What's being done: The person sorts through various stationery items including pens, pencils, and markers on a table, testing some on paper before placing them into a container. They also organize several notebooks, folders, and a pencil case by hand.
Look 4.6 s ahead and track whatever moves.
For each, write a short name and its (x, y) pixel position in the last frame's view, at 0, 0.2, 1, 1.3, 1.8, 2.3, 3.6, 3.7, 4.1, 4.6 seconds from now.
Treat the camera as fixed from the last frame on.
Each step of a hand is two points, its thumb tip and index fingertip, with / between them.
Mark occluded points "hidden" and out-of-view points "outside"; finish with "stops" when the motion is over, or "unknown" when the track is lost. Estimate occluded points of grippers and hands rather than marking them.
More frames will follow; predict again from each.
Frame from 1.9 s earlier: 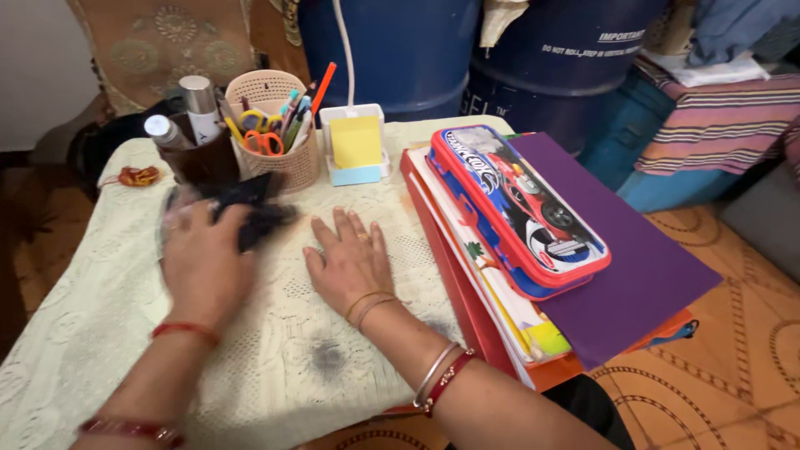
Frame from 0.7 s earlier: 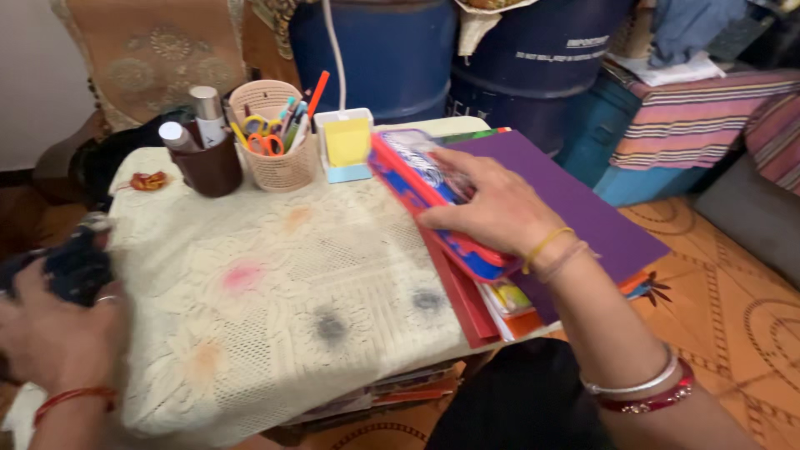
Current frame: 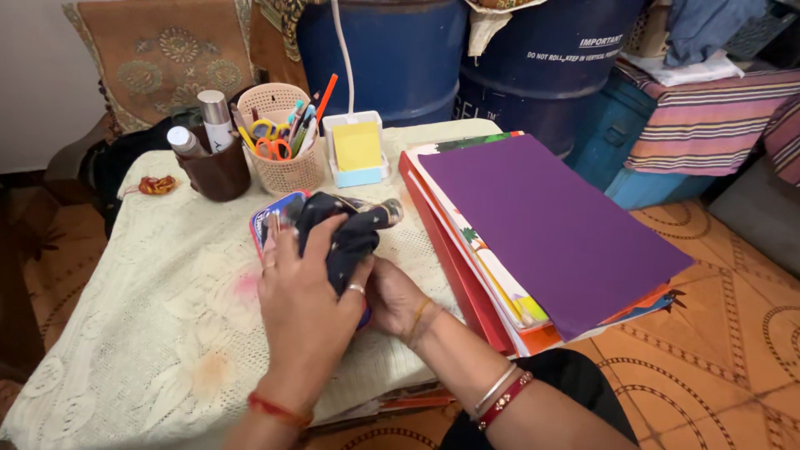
dark patterned cloth: (344, 235) (329, 209) (324, 214) (312, 184) (252, 258) (237, 257) (238, 256) (266, 262) (326, 196) (262, 216)
red and blue Hot Wheels pencil case: (285, 231) (336, 302) (329, 301) (323, 287) (319, 273) (314, 273) (306, 368) (306, 368) (300, 287) (300, 289)
left hand: (366, 257)/(336, 207) (349, 221)/(323, 188) (342, 231)/(317, 203) (331, 197)/(302, 171) (274, 265)/(243, 253) (259, 268)/(226, 259) (133, 283)/(212, 218) (137, 282)/(194, 218) (299, 288)/(257, 258) (317, 287)/(240, 255)
right hand: (351, 242)/(321, 245) (348, 249)/(331, 232) (344, 260)/(335, 226) (339, 267)/(336, 225) (343, 275)/(339, 230) (324, 283)/(329, 225) (223, 304)/(235, 236) (260, 281)/(259, 230) (329, 241)/(344, 169) (263, 243)/(269, 193)

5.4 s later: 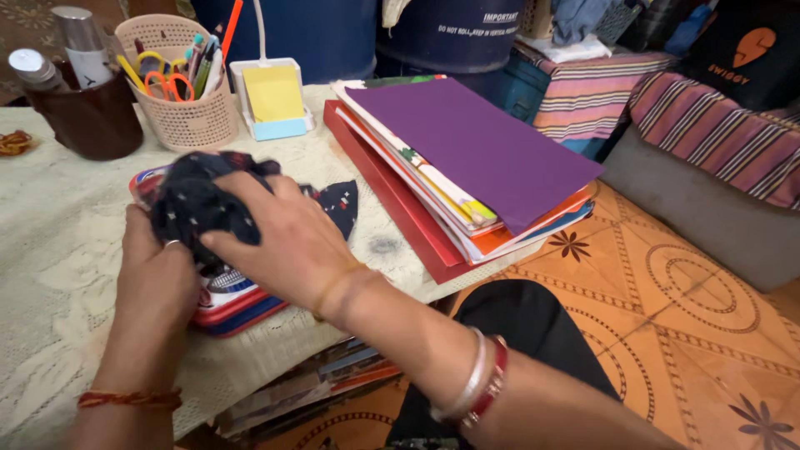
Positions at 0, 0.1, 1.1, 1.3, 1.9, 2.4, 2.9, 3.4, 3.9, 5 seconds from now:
dark patterned cloth: (210, 200) (193, 175) (200, 207) (176, 156) (215, 209) (198, 180) (274, 148) (260, 151) (259, 165) (241, 172)
red and blue Hot Wheels pencil case: (225, 275) (229, 264) (218, 270) (216, 249) (220, 262) (209, 249) (190, 212) (6, 219) outside outside
purple paper sheet: (475, 148) (475, 148) (475, 148) (475, 148) (475, 148) (475, 148) (475, 148) (475, 148) (475, 148) (427, 154)
left hand: (179, 242)/(176, 202) (188, 223)/(177, 190) (184, 222)/(168, 183) (180, 228)/(159, 189) (174, 235)/(164, 191) (178, 225)/(159, 196) (303, 282)/(250, 189) (27, 302)/(4, 219) (158, 252)/(129, 208) (318, 219)/(306, 195)
right hand: (212, 244)/(226, 184) (198, 215)/(207, 160) (217, 246)/(224, 185) (184, 192)/(196, 138) (239, 247)/(246, 197) (220, 213)/(237, 164) (296, 150)/(302, 135) (263, 171)/(288, 141) (287, 197)/(287, 150) (464, 146)/(483, 133)

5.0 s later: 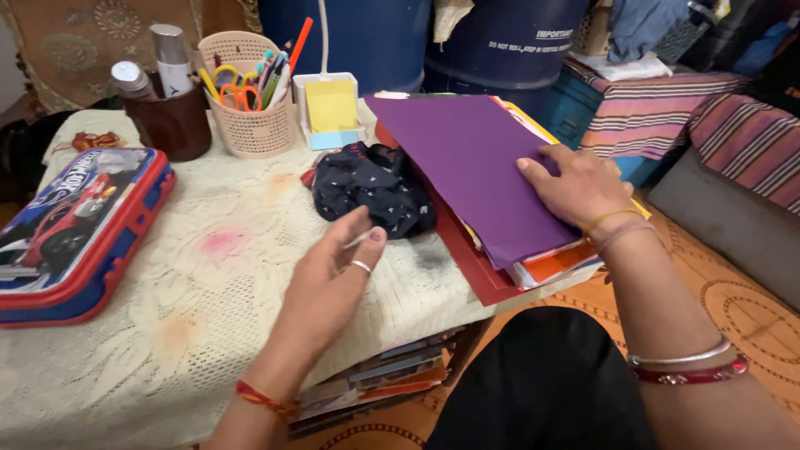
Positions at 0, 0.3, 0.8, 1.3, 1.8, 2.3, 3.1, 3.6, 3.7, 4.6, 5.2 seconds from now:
dark patterned cloth: (369, 190) (369, 190) (313, 202) (352, 170) (228, 215) (286, 215) (342, 199) (342, 199) (342, 199) (342, 204) (342, 205)
purple paper sheet: (481, 172) (438, 183) (160, 224) (233, 252) (259, 275) (259, 274) (268, 260) (270, 273) stops
illustrated Hindi grammar book bundle: (531, 125) (531, 125) (531, 125) (531, 125) (531, 125) (531, 125) (531, 125) (488, 150) (489, 148) (218, 282) (150, 266)
left hand: (380, 232)/(366, 207) (341, 206)/(369, 205) (109, 262)/(105, 226) (169, 279)/(154, 234) (208, 281)/(212, 252) (203, 275)/(190, 253) (205, 266)/(174, 232) (182, 238)/(136, 207) (205, 227)/(180, 204) (138, 242)/(145, 206) (47, 253)/(39, 222)
right hand: (520, 167)/(539, 154) (487, 174)/(514, 138) (348, 206)/(334, 141) (364, 185)/(380, 138) (254, 256)/(239, 200) (301, 260)/(292, 209) (363, 229)/(360, 149) (488, 187)/(472, 159) (483, 183)/(470, 155) (354, 151)/(351, 123) (365, 212)/(364, 190)

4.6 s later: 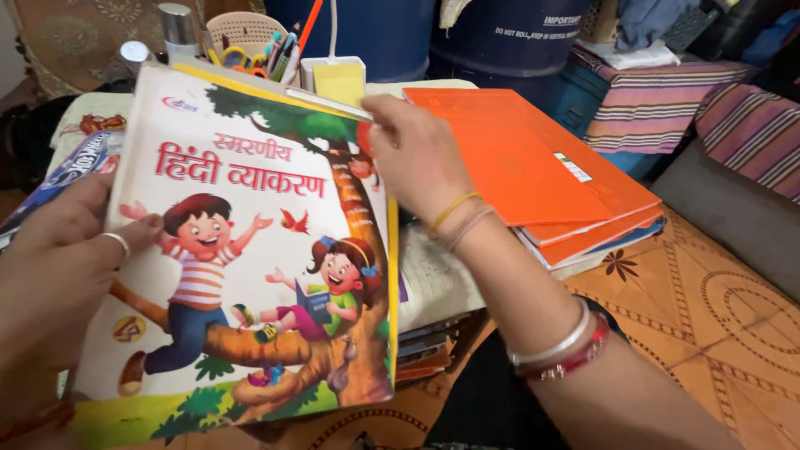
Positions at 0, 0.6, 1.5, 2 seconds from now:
dark patterned cloth: (353, 184) (350, 188) (253, 174) (238, 247)
illustrated Hindi grammar book bundle: (244, 250) (169, 238) (352, 276) (330, 273)
left hand: (156, 215)/(162, 181) (67, 224)/(57, 194) (213, 230)/(207, 203) (208, 232)/(206, 202)
right hand: (368, 130)/(366, 102) (373, 194)/(372, 173) (337, 69)/(313, 50) (256, 220)/(250, 177)

